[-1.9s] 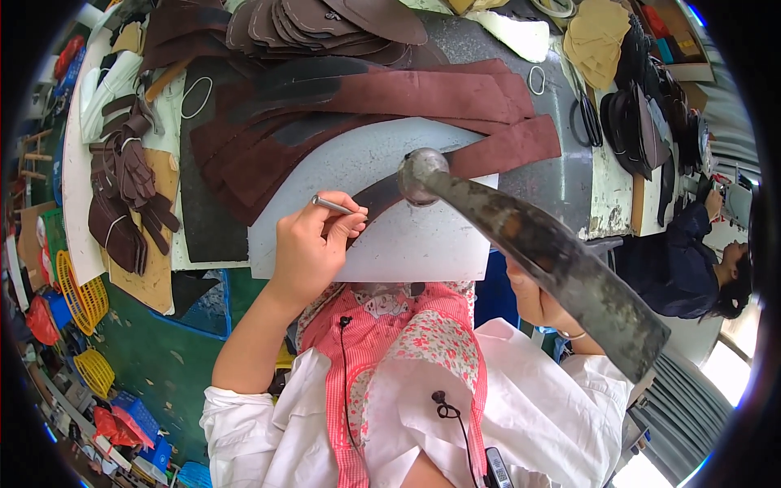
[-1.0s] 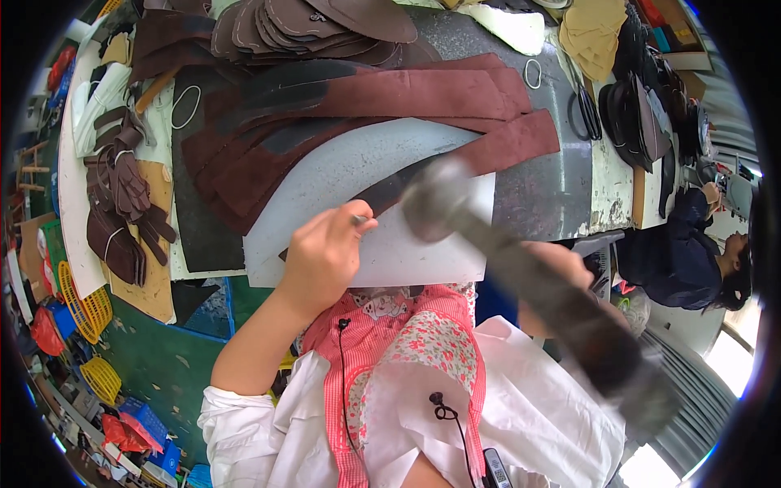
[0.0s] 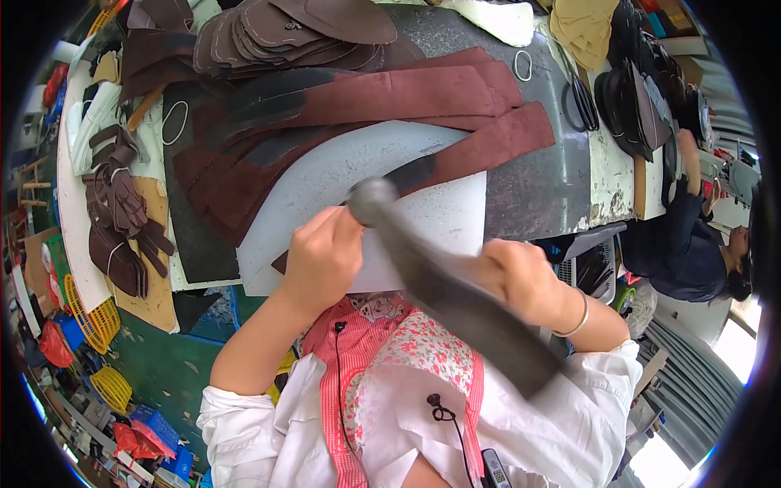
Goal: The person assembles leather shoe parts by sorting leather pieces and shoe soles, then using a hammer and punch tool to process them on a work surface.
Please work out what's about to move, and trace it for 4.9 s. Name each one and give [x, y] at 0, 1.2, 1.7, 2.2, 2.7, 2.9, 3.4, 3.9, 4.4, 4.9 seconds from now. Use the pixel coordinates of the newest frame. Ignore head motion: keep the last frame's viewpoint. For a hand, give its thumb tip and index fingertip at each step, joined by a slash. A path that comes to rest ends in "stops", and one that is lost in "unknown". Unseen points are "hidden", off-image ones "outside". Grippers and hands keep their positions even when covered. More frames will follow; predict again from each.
hammer with wooden handle: [454, 287] [567, 254] [622, 212] [527, 237] [494, 255] [563, 275] [515, 252] [516, 228] [454, 241] [480, 225]
metal punch tool: hidden [377, 185] [375, 180] [376, 170] [382, 168] [400, 184] [393, 164] [370, 170] [329, 244] [361, 208]
maroon leather strip with dark patch: [412, 176] [412, 176] [412, 176] [412, 176] [412, 176] [412, 176] [412, 176] [412, 176] [377, 219] [397, 207]
left hand: [364, 213]/[359, 208] [382, 197]/[383, 187] [389, 187]/[381, 179] [393, 179]/[387, 175] [399, 189]/[400, 176] [405, 189]/[404, 181] [412, 178]/[407, 171] [380, 179]/[376, 172] [346, 246]/[343, 239] [379, 222]/[377, 213]
right hand: [485, 280]/[491, 255] [505, 272]/[514, 250] [569, 267]/[562, 254] [507, 266]/[513, 241] [501, 266]/[506, 240] [523, 267]/[526, 250] [509, 265]/[517, 242] [509, 267]/[513, 246] [476, 278]/[475, 257] [488, 278]/[490, 256]

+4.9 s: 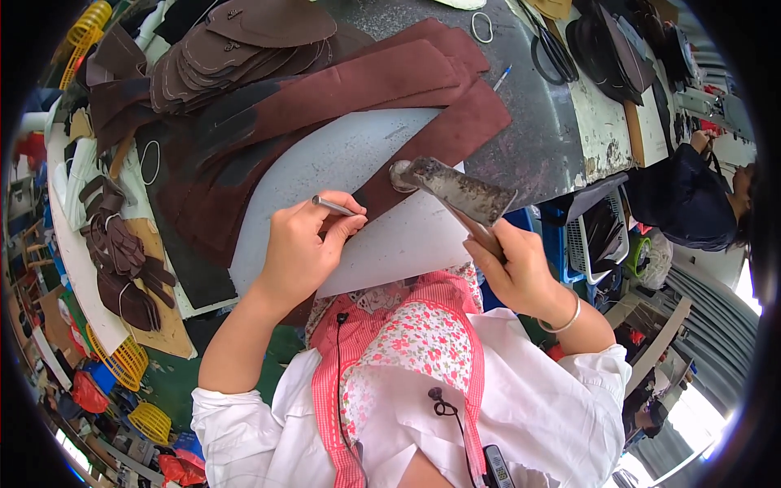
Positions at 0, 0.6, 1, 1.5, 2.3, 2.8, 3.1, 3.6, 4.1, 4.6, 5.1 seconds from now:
hammer with wooden handle: [464, 201] [519, 289] [445, 269] [526, 284] [537, 257] [494, 247] [501, 251] [470, 244] [601, 252] [518, 205] [549, 65]
metal punch tool: [337, 207] [367, 214] [364, 199] [383, 198] [385, 168] [392, 160] [396, 154] [414, 153] [431, 151] [422, 136] [340, 178]
maroon leather strip with dark patch: [372, 199] [459, 136] [459, 136] [459, 136] [459, 136] [459, 136] [459, 136] [459, 136] [459, 136] [459, 136] [401, 173]
left hand: [357, 218]/[354, 209] [366, 215]/[365, 207] [369, 209]/[371, 200] [387, 204]/[385, 199] [400, 188]/[395, 177] [408, 182]/[405, 171] [415, 180]/[414, 167] [421, 174]/[419, 166] [438, 164]/[438, 155] [441, 157]/[435, 150] [353, 185]/[354, 187]
right hand: [482, 255]/[480, 232] [482, 279]/[496, 247] [480, 270]/[485, 252] [494, 270]/[502, 254] [497, 264]/[509, 238] [509, 259]/[514, 234] [518, 256]/[522, 236] [513, 252]/[513, 229] [530, 256]/[540, 235] [520, 243]/[527, 222] [491, 106]/[508, 101]

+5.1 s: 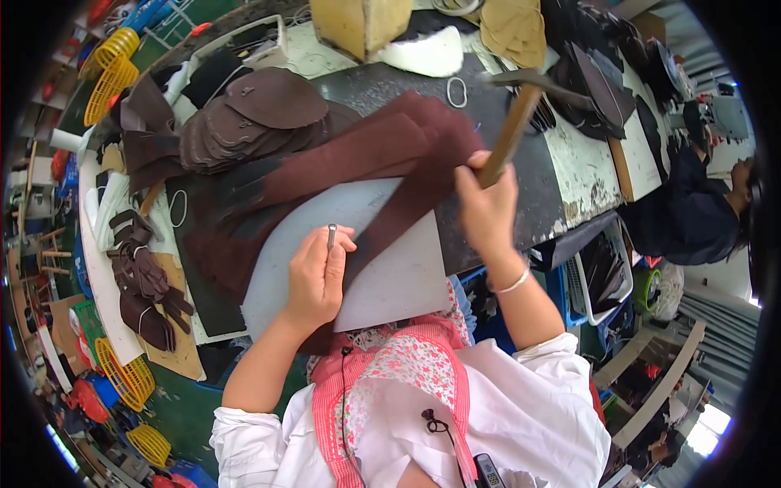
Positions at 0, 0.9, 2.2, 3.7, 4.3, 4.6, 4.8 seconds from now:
hammer with wooden handle: [515, 122] [431, 144] [361, 221] [347, 270] [420, 322] [382, 330] [379, 346]
metal punch tool: [331, 237] [280, 219] [322, 325] [279, 320] [282, 315] [275, 307] [277, 304]
maroon leather strip with dark patch: [384, 232] [486, 203] stops
maroon leather strip with dark patch: [283, 181] [321, 213] [307, 264] [337, 234] stops
left hand: [340, 243]/[342, 244] [290, 230]/[270, 224] [311, 317]/[299, 325] [291, 323]/[286, 322] [293, 319]/[287, 318] [291, 315]/[285, 312] [295, 317]/[291, 315]
right hand: [464, 168]/[479, 161] [434, 201]/[454, 182] [388, 262]/[396, 249] [376, 309]/[368, 296] [399, 321]/[388, 315] [395, 329]/[385, 311] [399, 331]/[388, 315]

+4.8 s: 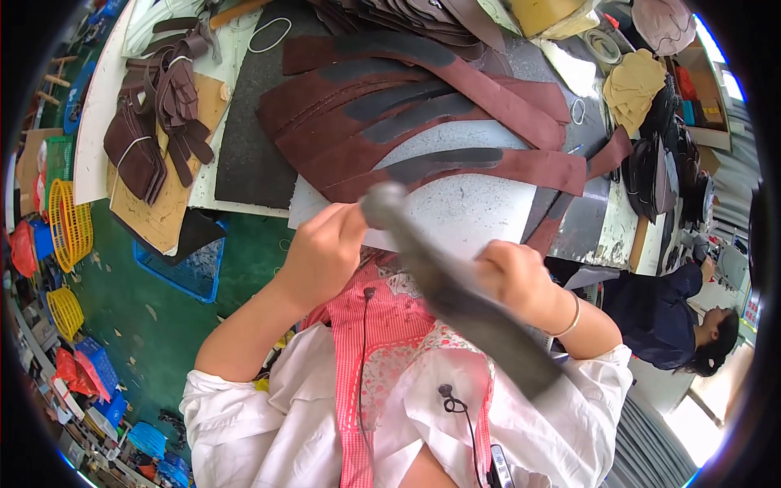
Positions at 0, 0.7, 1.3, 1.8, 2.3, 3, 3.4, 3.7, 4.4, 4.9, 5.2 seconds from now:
hammer with wooden handle: [458, 287] [499, 259] [529, 268] [506, 257] [537, 258] [668, 225] [521, 236] [603, 263] [485, 245] [489, 237] [500, 236]
metal punch tool: [346, 194] [366, 184] [387, 181] [385, 167] [395, 168] [401, 155] [413, 152] [423, 164] [430, 152] [434, 144] [442, 143]
left hand: [362, 218]/[365, 213] [377, 203]/[375, 193] [392, 198]/[393, 188] [397, 180]/[395, 172] [404, 182]/[410, 172] [419, 168]/[412, 160] [422, 168]/[424, 161] [427, 176]/[428, 164] [439, 173]/[443, 162] [441, 170]/[448, 158] [449, 166]/[453, 153]
right hand: [482, 278]/[491, 257] [485, 268]/[493, 244] [489, 267]/[495, 248] [499, 268]/[510, 246] [503, 262]/[510, 247] [609, 253]/[598, 222] [512, 261]/[518, 231] [530, 263]/[538, 249] [515, 255]/[519, 243] [520, 256]/[528, 239] [519, 249]/[524, 231]

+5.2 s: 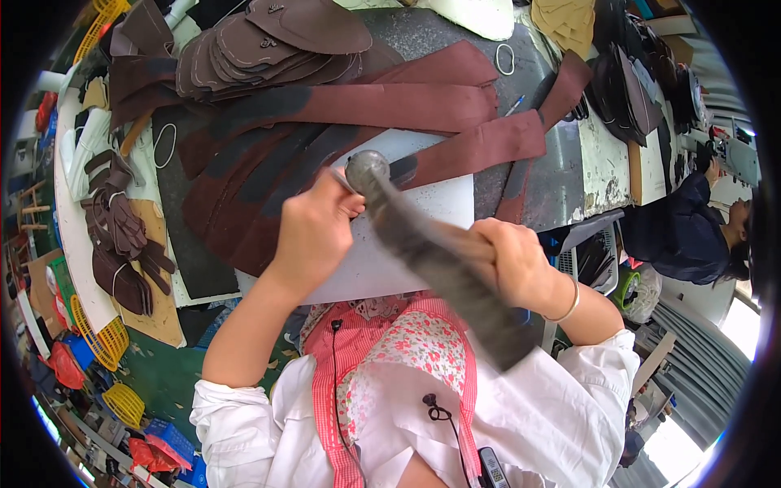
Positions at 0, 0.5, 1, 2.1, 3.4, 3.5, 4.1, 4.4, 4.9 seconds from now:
hammer with wooden handle: [439, 254] [436, 258] [513, 263] [552, 205] [479, 256] [509, 255] [475, 240] [503, 222] [525, 311]
metal punch tool: [343, 182] [363, 180] [384, 180] [393, 157] [424, 168] [401, 163] [324, 239] [398, 189] [415, 189]
maroon leather strip with dark patch: [403, 170] [403, 170] [403, 170] [403, 170] [403, 170] [403, 170] [382, 219] [424, 194] [458, 172]
left hand: [362, 200]/[356, 189] [369, 192]/[367, 184] [381, 187]/[384, 181] [406, 172]/[402, 162] [422, 179]/[431, 168] [404, 173]/[415, 163] [348, 250]/[347, 237] [416, 207]/[410, 194] [418, 219]/[426, 213]
right hand: [468, 259]/[465, 241] [481, 259]/[477, 246] [489, 259]/[490, 239] [524, 255]/[530, 230] [500, 277]/[508, 259] [506, 273]/[515, 253] [479, 276]/[480, 256] [499, 270]/[505, 267] [515, 292]/[528, 265]

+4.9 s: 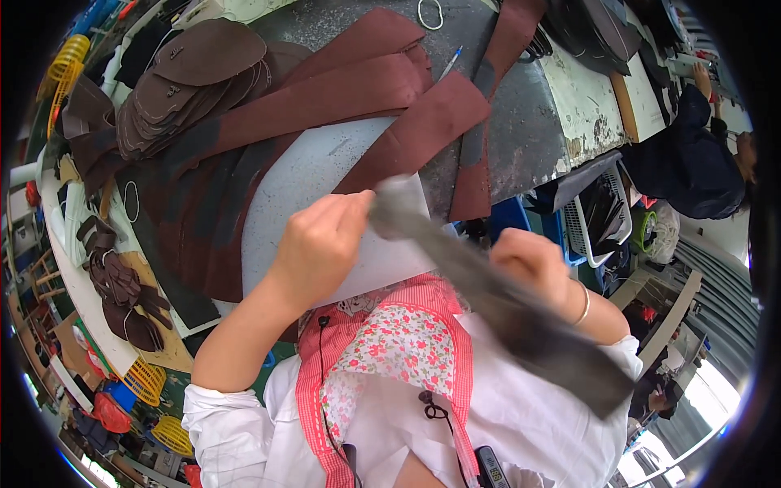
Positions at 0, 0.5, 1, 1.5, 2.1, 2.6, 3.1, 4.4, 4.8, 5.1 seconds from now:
hammer with wooden handle: [500, 293] [534, 272] [529, 254] [494, 240] [480, 195] [439, 193] [458, 188] [474, 279] [427, 48] outside
metal punch tool: [347, 184] [364, 180] [373, 164] [370, 151] [312, 205] [277, 296] [324, 196] hidden [314, 182] [185, 152]
maroon leather strip with dark patch: [364, 177] [364, 177] [364, 177] [364, 177] [347, 203] [302, 243] [344, 181] [344, 173] [347, 158] [408, 154]
left hand: [359, 214]/[361, 207] [369, 196]/[370, 186] [381, 185]/[378, 178] [393, 173]/[388, 167] [324, 208]/[321, 200] [277, 275]/[278, 269] [347, 203]/[343, 194] [362, 204]/[363, 196] [310, 189]/[316, 180] [193, 171]/[179, 167]
right hand: [487, 272]/[493, 241] [493, 264]/[501, 239] [506, 250]/[515, 227] [502, 251]/[505, 224] [487, 251]/[484, 218] [449, 248]/[453, 229] [475, 248]/[472, 222] [483, 264]/[484, 240] [400, 128]/[425, 111] [526, 38]/[538, 30]

